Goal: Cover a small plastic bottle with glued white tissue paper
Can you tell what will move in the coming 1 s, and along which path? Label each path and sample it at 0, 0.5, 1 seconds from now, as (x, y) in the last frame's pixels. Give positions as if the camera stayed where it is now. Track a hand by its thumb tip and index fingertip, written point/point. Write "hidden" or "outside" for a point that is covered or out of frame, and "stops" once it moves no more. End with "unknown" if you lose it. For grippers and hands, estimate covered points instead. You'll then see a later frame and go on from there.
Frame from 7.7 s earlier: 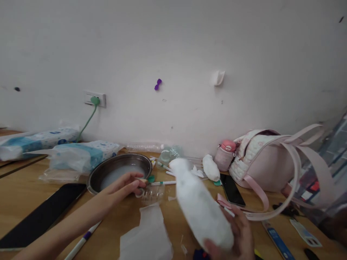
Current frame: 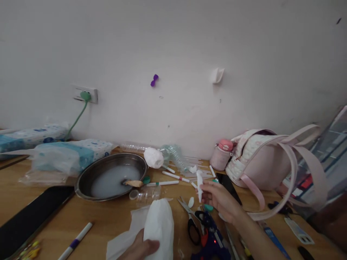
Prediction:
small white tissue cutout: (200, 186) (189, 207) (176, 234)

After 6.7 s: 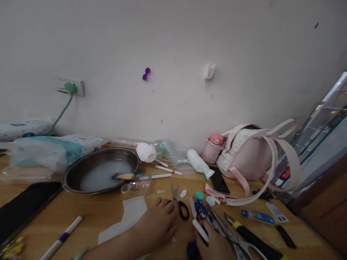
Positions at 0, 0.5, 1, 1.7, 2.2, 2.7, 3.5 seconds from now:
white marker with orange band: (201, 231) (208, 226) (216, 220) (208, 203) (207, 202) (208, 201) (200, 199)
blue hot glue gun: (202, 218) (199, 216) (210, 199) (204, 188) (203, 189) (203, 187) (203, 191)
left hand: (176, 228)/(174, 220) (197, 225)/(193, 217) (208, 202)/(205, 199) (202, 181)/(201, 180) unknown

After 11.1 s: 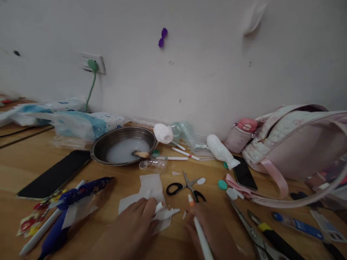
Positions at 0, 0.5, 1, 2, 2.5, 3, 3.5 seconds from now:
small white tissue cutout: (168, 214) (166, 217) (194, 239) (192, 222) (192, 227) stops
white marker with orange band: hidden (192, 231) (212, 239) (224, 231) (224, 230) (221, 236) (231, 230)
white marker cap: (158, 207) (165, 206) (186, 199) (178, 208) (181, 210) stops
left hand: (147, 225)/(155, 219) (158, 227)/(166, 215) (204, 212)/(192, 212) (197, 220)/(181, 218) (198, 226)/(183, 221) (197, 226)/(184, 220) (200, 227)/(182, 224)

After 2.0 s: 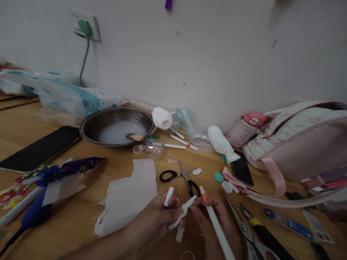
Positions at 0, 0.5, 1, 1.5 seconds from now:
white marker with orange band: (216, 225) (216, 224) (211, 228) (224, 226)
left hand: (188, 212)/(172, 206) (188, 219)/(174, 210) (187, 218)/(175, 209) (191, 219)/(172, 213)
right hand: (196, 204)/(203, 207) (189, 205)/(200, 205) (198, 210)/(196, 208) (196, 209)/(205, 208)

